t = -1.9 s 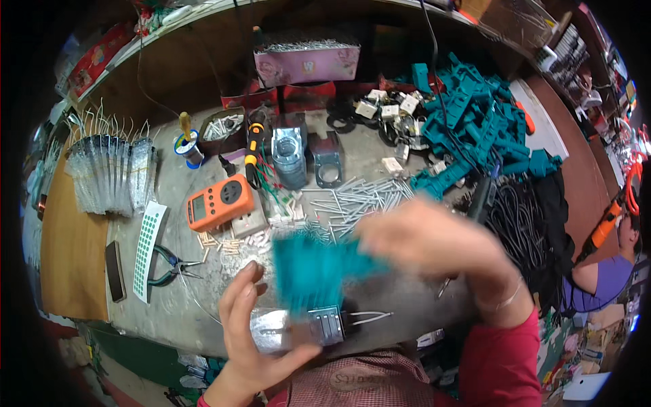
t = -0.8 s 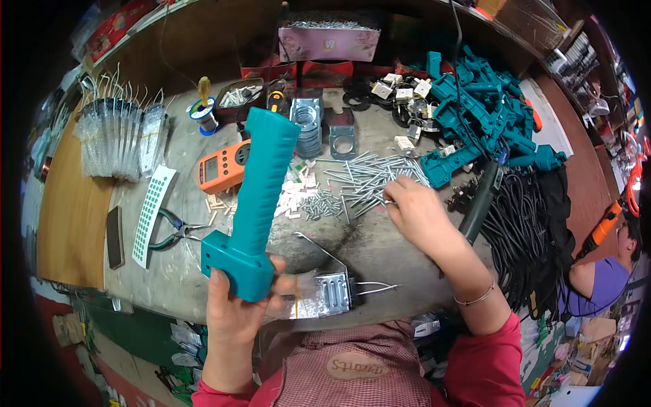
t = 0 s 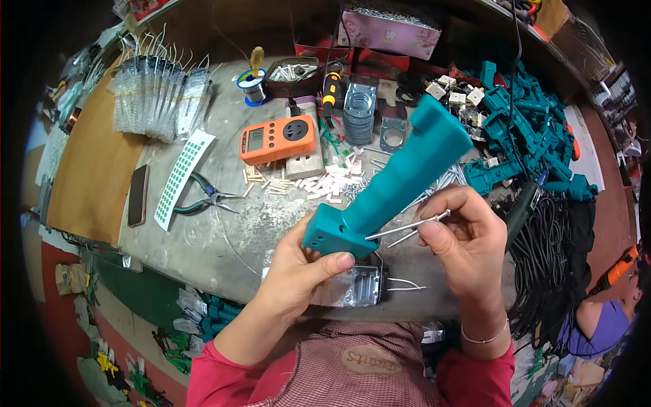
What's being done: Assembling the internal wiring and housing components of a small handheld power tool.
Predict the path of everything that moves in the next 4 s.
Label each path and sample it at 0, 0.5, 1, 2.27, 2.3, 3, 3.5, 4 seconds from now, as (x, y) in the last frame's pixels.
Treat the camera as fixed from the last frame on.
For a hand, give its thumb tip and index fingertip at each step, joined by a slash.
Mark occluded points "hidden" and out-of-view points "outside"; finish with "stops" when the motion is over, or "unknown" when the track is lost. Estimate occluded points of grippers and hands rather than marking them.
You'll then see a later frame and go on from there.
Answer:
teal plastic handle housing: (392, 185) (333, 203) (332, 221) (430, 281) (427, 283) (427, 283) (434, 281) (433, 280)
metal heating plate in bubble wrap: (336, 288) (336, 288) (336, 288) (302, 276) (300, 276) (312, 282) (317, 277) (312, 280)
dark electric screwdriver: (520, 211) (520, 211) (520, 211) (520, 211) (520, 211) (520, 211) (518, 221) (539, 262)
long silver screw: (405, 238) (396, 228) hidden hidden hidden hidden hidden hidden
left hand: (354, 259)/(343, 217) (314, 252)/(294, 219) (315, 260)/(298, 221) (378, 318)/(409, 250) (379, 317)/(408, 248) (398, 304)/(427, 259) stops
right hand: (416, 227)/(422, 212) (401, 235)/(404, 213) (393, 260)/(391, 235) (437, 300)/(443, 279) (434, 301)/(439, 277) (464, 263)/(484, 233) (500, 242)/(533, 224) (508, 302)/(517, 250)

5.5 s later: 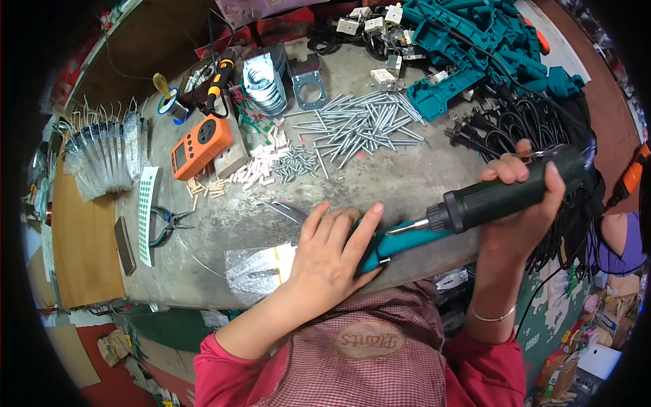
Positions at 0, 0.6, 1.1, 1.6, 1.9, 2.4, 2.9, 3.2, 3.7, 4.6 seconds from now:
teal plastic handle housing: (399, 241) (394, 242) (397, 244) (379, 244) (381, 243) (383, 240) (384, 239) (385, 233) stops
dark electric screwdriver: (503, 196) (482, 200) (481, 200) (483, 199) (485, 192) (485, 183) (488, 186) (497, 224) (497, 220) (491, 217)
left hand: (371, 268)/(376, 204) (369, 269)/(376, 205) (372, 270)/(379, 207) (344, 284)/(315, 238) (349, 282)/(318, 234) (349, 281)/(324, 239) (346, 285)/(325, 239) (339, 282)/(317, 232) (343, 282)/(318, 235) (353, 282)/(325, 231)
right hand: (553, 168)/(524, 144) (528, 177)/(503, 160) (527, 180)/(497, 160) (531, 177)/(501, 158) (530, 171)/(501, 156) (526, 156)/(500, 147) (536, 160)/(509, 144) (550, 201)/(523, 181) (542, 201)/(519, 186) (540, 195)/(510, 182)

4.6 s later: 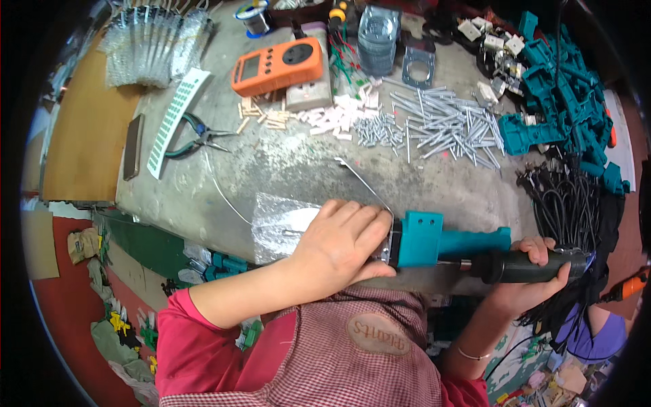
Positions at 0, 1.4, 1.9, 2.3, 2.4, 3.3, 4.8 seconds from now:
teal plastic handle housing: (444, 243) (425, 232) (431, 224) (428, 232) (428, 232) (427, 222) (425, 218)
metal heating plate in bubble wrap: (310, 231) (304, 211) (306, 210) (306, 215) (304, 216) (305, 209) (305, 208)
dark electric screwdriver: (527, 266) (546, 188) stops
indicator light with red wires: hidden hidden hidden hidden (393, 95) (439, 286) (431, 252)
indicator light with green wires: hidden hidden hidden hidden (373, 93) (441, 270) (416, 271)
left hand: (389, 277)/(386, 216) (369, 239)/(381, 195) (369, 229)/(378, 191) (367, 231)/(375, 195) (365, 236)/(375, 192) (361, 241)/(373, 187) (359, 245)/(374, 188)
right hand: (569, 266)/(553, 243) (342, 58)/(350, 57) (379, 98)/(380, 94) (369, 100)/(376, 93) (399, 119)/(406, 112) (422, 258)/(420, 245) (423, 260)/(419, 242)

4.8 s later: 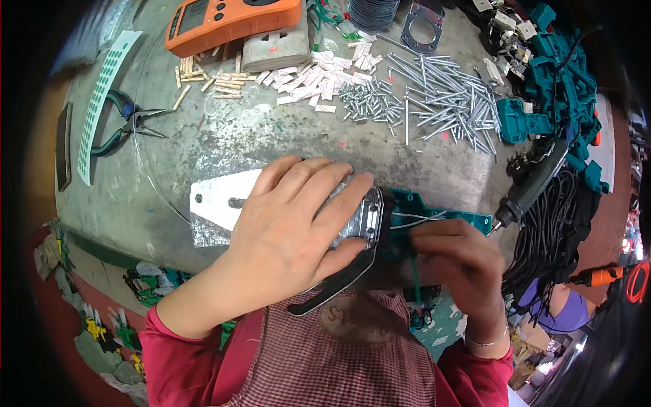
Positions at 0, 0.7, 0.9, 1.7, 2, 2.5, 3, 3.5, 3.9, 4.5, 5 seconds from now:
teal plastic handle housing: (431, 220) (432, 220) (432, 220) (432, 225) (484, 241) (503, 293) (510, 326) (504, 328) (441, 203) (435, 213) (435, 213)
metal heating plate in bubble wrap: (275, 207) (275, 202) (266, 203) (267, 204) (337, 215) (316, 243) (296, 237) (305, 247) (272, 186) (267, 202) (267, 202)
indicator light with red wires: (432, 254) (445, 260) (450, 268) (479, 315) (490, 334) (518, 406) outside (480, 309) (448, 229) (418, 251) (430, 273)
indicator light with green wires: (416, 277) (412, 274) (413, 280) (416, 298) (417, 306) (402, 360) (403, 381) (414, 374) (392, 210) (386, 233) (389, 233)
left hand: (347, 247)/(368, 180) (347, 239)/(367, 174) (347, 242)/(368, 176) (347, 244)/(378, 177) (360, 254)/(427, 194) (416, 304)/(495, 225) (408, 293)/(468, 249) (428, 303)/(471, 260) (389, 240)/(434, 181) (402, 205)/(396, 201) (408, 212)/(394, 207)
right hand: (422, 262)/(420, 244) (414, 250)/(415, 241) (416, 257)/(418, 251) (515, 276)/(507, 269) (512, 262)/(499, 220) (572, 305)/(524, 320) (562, 353)/(507, 350) (548, 344)/(500, 346) (440, 254)/(432, 223) (399, 236)/(408, 237) (384, 244)/(396, 240)

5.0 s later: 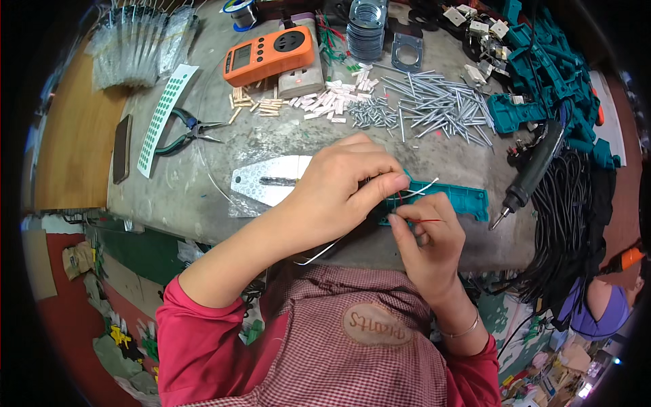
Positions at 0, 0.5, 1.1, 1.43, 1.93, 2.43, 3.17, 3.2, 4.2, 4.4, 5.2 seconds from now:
indicator light with red wires: (419, 220) (422, 235) stops
indicator light with green wires: (391, 203) (402, 256) (404, 248) (402, 259) (404, 248) (403, 254) (403, 256) (403, 256) (404, 247) (401, 227) (390, 226)
left hand: (401, 182)/(394, 185) (416, 206)/(419, 194) (415, 219)/(417, 209) (410, 220)/(422, 216) (405, 197)/(406, 191) (416, 207)/(417, 202) (404, 204)/(409, 204) (402, 206)/(408, 205) (394, 208)/(392, 196) (394, 221)/(392, 200) (395, 197)/(405, 187)
right hand: (395, 225)/(402, 218) (405, 222)/(405, 210) (439, 219)/(439, 214) (434, 224)/(440, 224) (438, 228)/(436, 217) (441, 210)/(443, 198) (415, 230)/(418, 217) (414, 233)/(417, 218) (411, 233)/(409, 222) (418, 230)/(416, 217) (434, 218)/(435, 206)

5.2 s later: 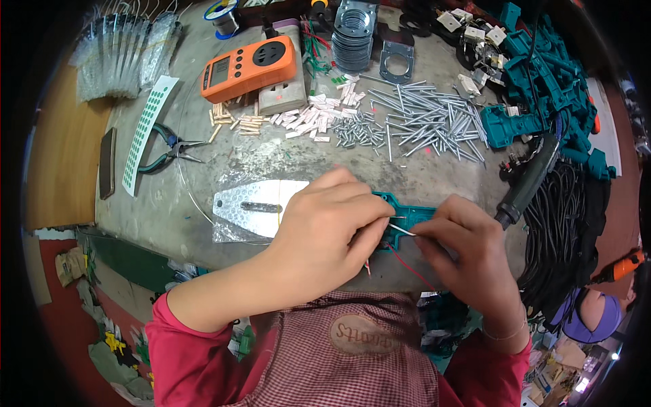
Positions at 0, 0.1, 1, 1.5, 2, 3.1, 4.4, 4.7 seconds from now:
black power cord: hidden hidden hidden hidden hidden (505, 83) (507, 160) (507, 175)
left hand: (378, 224)/(388, 214) (377, 222)/(387, 213) (385, 231)/(392, 224) (381, 227)/(384, 220) (362, 224)/(366, 207) (384, 318)/(398, 283) (258, 137)/(257, 130) (321, 186)/(325, 179)
right hand: (420, 242)/(420, 232) (419, 243)/(417, 231) (407, 230)/(415, 217) (400, 224)/(396, 238) (437, 210)/(434, 210) (584, 230)/(548, 187) (420, 257)/(425, 251) (418, 244)/(420, 246)

